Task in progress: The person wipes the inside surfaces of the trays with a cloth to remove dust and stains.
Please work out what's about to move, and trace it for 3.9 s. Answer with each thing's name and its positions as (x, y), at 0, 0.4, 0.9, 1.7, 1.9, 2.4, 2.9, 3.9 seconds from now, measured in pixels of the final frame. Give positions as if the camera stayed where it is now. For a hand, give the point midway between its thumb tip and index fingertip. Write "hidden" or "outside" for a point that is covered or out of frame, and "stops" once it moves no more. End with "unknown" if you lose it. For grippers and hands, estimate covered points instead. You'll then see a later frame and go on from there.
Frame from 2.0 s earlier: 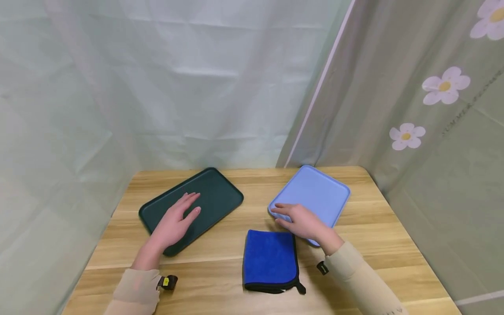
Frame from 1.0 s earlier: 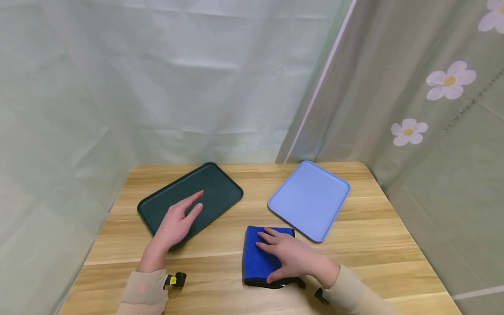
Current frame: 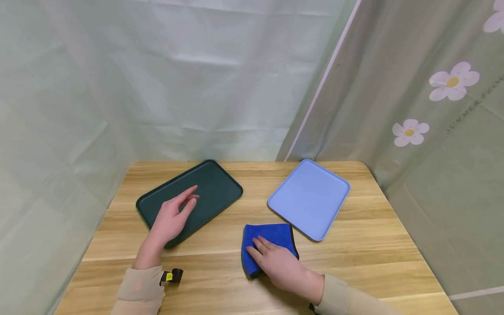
blue cloth with black trim: (269, 249) (268, 248) (267, 246) (267, 238) (261, 225) (275, 183) (284, 174) (287, 176)
left hand: (187, 194) (187, 193) (183, 191) (181, 192) (179, 192) (178, 191) (175, 189) (159, 180)
right hand: (248, 257) (246, 254) (248, 258) (250, 244) (256, 224) (275, 185) (288, 179) (293, 179)

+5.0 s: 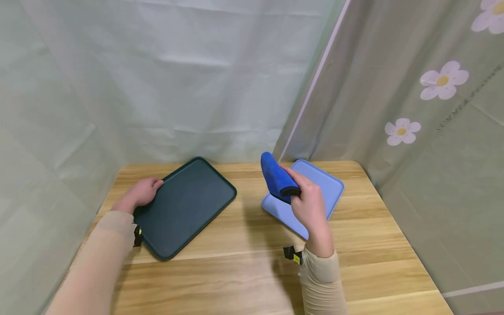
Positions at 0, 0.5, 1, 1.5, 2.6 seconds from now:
blue cloth with black trim: (278, 179) (278, 179) (279, 179) (278, 180) (289, 168)
dark green tray: (183, 207) (184, 209) (199, 215) (205, 202) (230, 192)
left hand: (150, 183) (152, 188) (163, 198) (169, 196) (185, 186)
right hand: (283, 180) (283, 179) (283, 179) (282, 181) (293, 169)

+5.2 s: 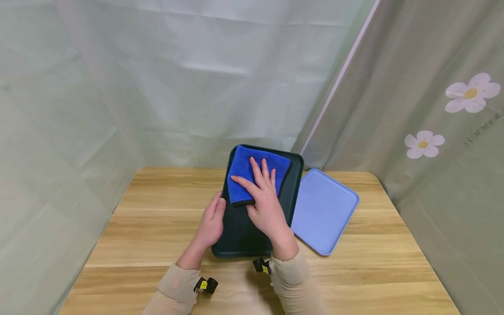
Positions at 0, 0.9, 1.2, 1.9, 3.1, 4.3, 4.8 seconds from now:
blue cloth with black trim: (257, 175) (260, 173) (262, 173) (275, 170) (271, 171) (252, 177) (252, 178)
right hand: (234, 187) (241, 183) (244, 182) (256, 181) (253, 182) (233, 188) (235, 189)

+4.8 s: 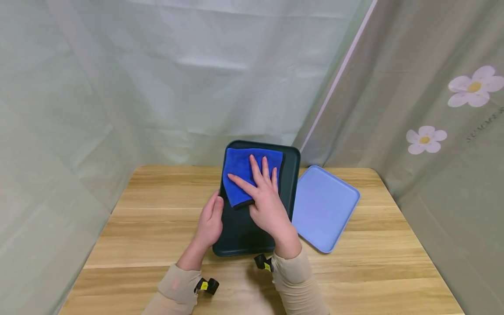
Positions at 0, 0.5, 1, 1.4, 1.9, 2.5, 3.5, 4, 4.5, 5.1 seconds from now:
blue cloth with black trim: (252, 176) (260, 173) (268, 171) (270, 170) (260, 172) (248, 177) (251, 176) (260, 173) (263, 172) (255, 175)
left hand: (215, 192) (214, 191) (208, 192) (207, 191) (209, 190) (210, 191) (208, 189) (204, 189) stops
right hand: (234, 188) (244, 184) (251, 183) (252, 182) (244, 184) (229, 190) (232, 188) (243, 185) (246, 184) (237, 187)

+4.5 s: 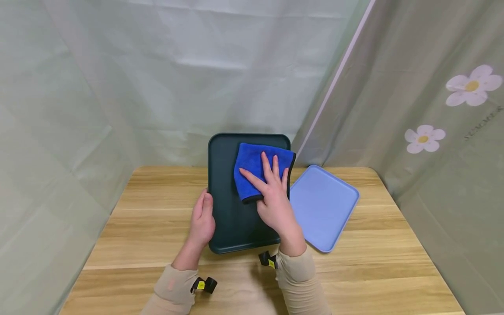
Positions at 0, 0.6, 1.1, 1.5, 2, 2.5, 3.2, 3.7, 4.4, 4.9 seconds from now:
blue cloth with black trim: (263, 171) (255, 175) (245, 179) (241, 181) (240, 182) (247, 180) (260, 176) (257, 177) (238, 184) (234, 186)
right hand: (246, 184) (237, 187) (227, 192) (224, 195) (224, 196) (232, 192) (244, 188) (241, 189) (224, 198) (221, 201)

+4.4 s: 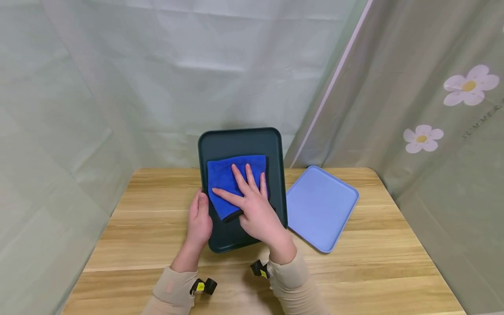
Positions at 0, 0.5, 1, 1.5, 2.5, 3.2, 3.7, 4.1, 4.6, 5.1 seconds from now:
blue cloth with black trim: (237, 186) (233, 188) (235, 187) (242, 185) (253, 181) (242, 186) (238, 188) (231, 192) (230, 193) (236, 190)
right hand: (223, 199) (220, 203) (225, 201) (230, 198) (239, 195) (229, 200) (225, 203) (218, 208) (218, 208) (225, 205)

